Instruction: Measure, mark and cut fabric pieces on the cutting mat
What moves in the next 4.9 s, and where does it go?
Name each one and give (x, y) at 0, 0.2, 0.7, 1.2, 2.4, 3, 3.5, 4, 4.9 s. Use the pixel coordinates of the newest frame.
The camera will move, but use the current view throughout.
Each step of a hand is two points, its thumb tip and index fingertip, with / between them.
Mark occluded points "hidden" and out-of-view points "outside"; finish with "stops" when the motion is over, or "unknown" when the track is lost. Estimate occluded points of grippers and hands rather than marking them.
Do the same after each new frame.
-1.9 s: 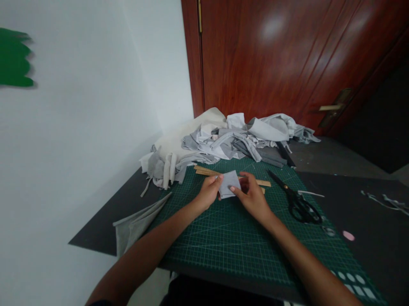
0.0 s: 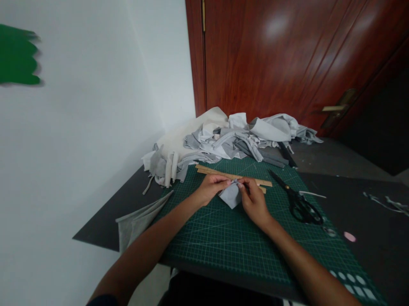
left hand: (234, 183)/(234, 185) (234, 184)/(232, 187) (235, 186)/(233, 190) (239, 192)/(236, 188) (230, 183)/(231, 185) (235, 185)/(232, 186) (237, 188)/(234, 187) (240, 197)/(235, 187) (235, 188)/(236, 188)

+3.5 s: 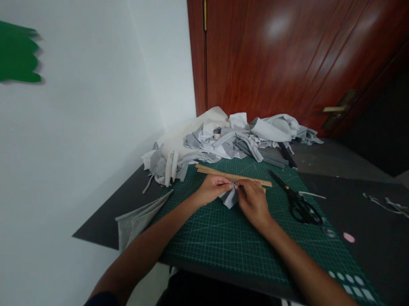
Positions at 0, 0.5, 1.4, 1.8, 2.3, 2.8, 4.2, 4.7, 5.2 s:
small folded grey fabric piece: (230, 196) (231, 194) (232, 194) (232, 188) (232, 189) (230, 192) (227, 182) (230, 182) (230, 185)
left hand: (237, 187)/(234, 187) (240, 197)/(235, 187) (234, 188)/(236, 188) (235, 188)/(232, 186) (235, 183)/(224, 184) (236, 189)/(228, 187) (224, 173)/(218, 179) (226, 175)/(220, 180) (227, 177)/(222, 180)
right hand: (239, 188)/(234, 187) (241, 189)/(235, 187) (235, 186)/(235, 184) (238, 183)/(241, 182) (240, 181)/(241, 179) (236, 183)/(239, 183) (242, 176)/(238, 182) (227, 186)/(229, 194) (232, 185)/(235, 186)

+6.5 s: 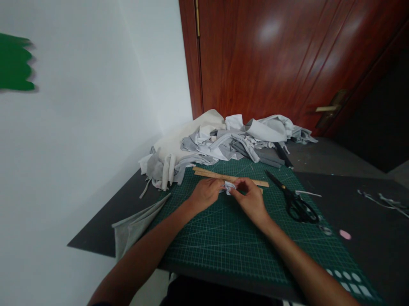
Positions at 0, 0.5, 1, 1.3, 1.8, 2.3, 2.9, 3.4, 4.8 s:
small folded grey fabric piece: (229, 188) (233, 195) (235, 202) (237, 205) (238, 204) (241, 205) (240, 202) (234, 192) (233, 206)
left hand: (221, 186)/(223, 189) (226, 197)/(229, 199) (229, 203)/(230, 205) (227, 206)/(231, 208) (229, 206)/(233, 208) (232, 208)/(233, 208) (232, 206)/(234, 206) (225, 190)/(231, 192) (233, 198)/(229, 202)
right hand: (230, 187)/(233, 186) (230, 194)/(232, 193) (236, 198)/(235, 195) (238, 201)/(235, 200) (243, 197)/(236, 198) (247, 197)/(244, 197) (245, 196)/(245, 196) (242, 193)/(243, 190) (230, 192)/(236, 194)

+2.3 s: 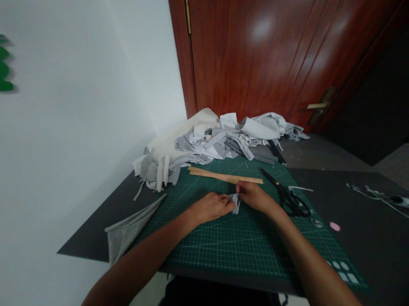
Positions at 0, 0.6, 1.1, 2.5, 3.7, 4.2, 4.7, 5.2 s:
small folded grey fabric piece: (235, 203) (234, 201) (228, 191) (228, 204) (224, 186) (221, 187) (276, 186) (333, 185)
left hand: (228, 206)/(229, 207) (228, 204)/(229, 205) (220, 189)/(226, 190) (228, 196)/(224, 201) (220, 177)/(222, 181) (216, 177)/(217, 180) (169, 162)/(165, 160) (173, 155)/(174, 163)
right hand: (242, 195)/(239, 195) (240, 194)/(240, 194) (237, 191)/(238, 188) (225, 191)/(231, 192) (234, 179)/(233, 181) (232, 181)/(229, 180) unknown

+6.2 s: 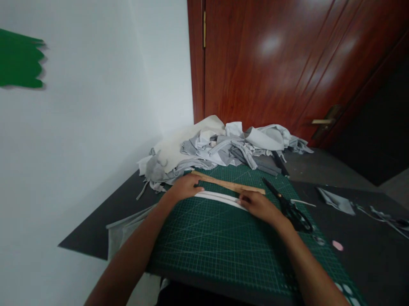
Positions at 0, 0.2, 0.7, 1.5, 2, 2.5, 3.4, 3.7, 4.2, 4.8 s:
long white fabric strip: (219, 198) (225, 198) (229, 202) stops
wooden ruler: (225, 184) (225, 184) (225, 184) (225, 184) (225, 184) (226, 182) (217, 196) (219, 197) (218, 205) (219, 205)
wooden ruler: (229, 185) (229, 185) (229, 185) (229, 185) (229, 185) (227, 176) (231, 176) stops
small pink tailor's chalk: (249, 190) (249, 190) (249, 190) (249, 190) (249, 190) (249, 190) (249, 190) (249, 190) (270, 184) (285, 180)
left hand: (204, 190)/(203, 188) (216, 193)/(216, 190) (229, 202)/(223, 205) (228, 210)/(223, 201) (233, 216)/(226, 193) (232, 211)/(224, 190) (222, 210)/(209, 207) (221, 210)/(227, 200) (227, 212)/(231, 210) (233, 212)/(231, 209)
right hand: (239, 200)/(240, 203) (239, 200)/(233, 196) (238, 200)/(234, 198) (244, 193)/(247, 190) (251, 193)/(251, 190) (251, 188)/(249, 185) (247, 198)/(245, 201) (246, 202)/(243, 203) (250, 187)/(245, 185) (282, 182)/(278, 181)

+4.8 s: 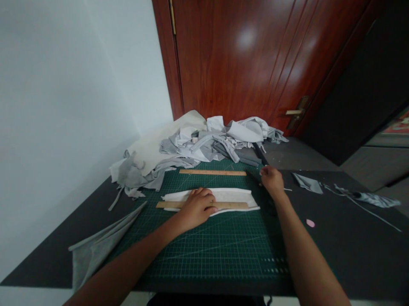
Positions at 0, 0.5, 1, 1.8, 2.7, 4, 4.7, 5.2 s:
wooden ruler: (202, 205) (203, 204) (210, 199) (214, 214) (216, 215) (218, 208) (214, 204) (213, 206)
wooden ruler: (213, 173) (213, 173) (213, 173) (212, 173) (198, 180) (211, 201) (211, 191) (208, 188)
small pink tailor's chalk: (263, 171) (268, 179) stops
left hand: (217, 209)/(215, 206) (215, 207)/(218, 205) (214, 216)/(213, 199) (214, 211)/(214, 215) (215, 214)/(219, 196) (214, 212)/(208, 201) (214, 210)/(217, 194) (214, 211)/(219, 200)
right hand: (262, 173)/(258, 172) (228, 177)/(225, 176) (230, 202)/(226, 201) (231, 179)/(229, 170) (221, 194)/(222, 198) unknown

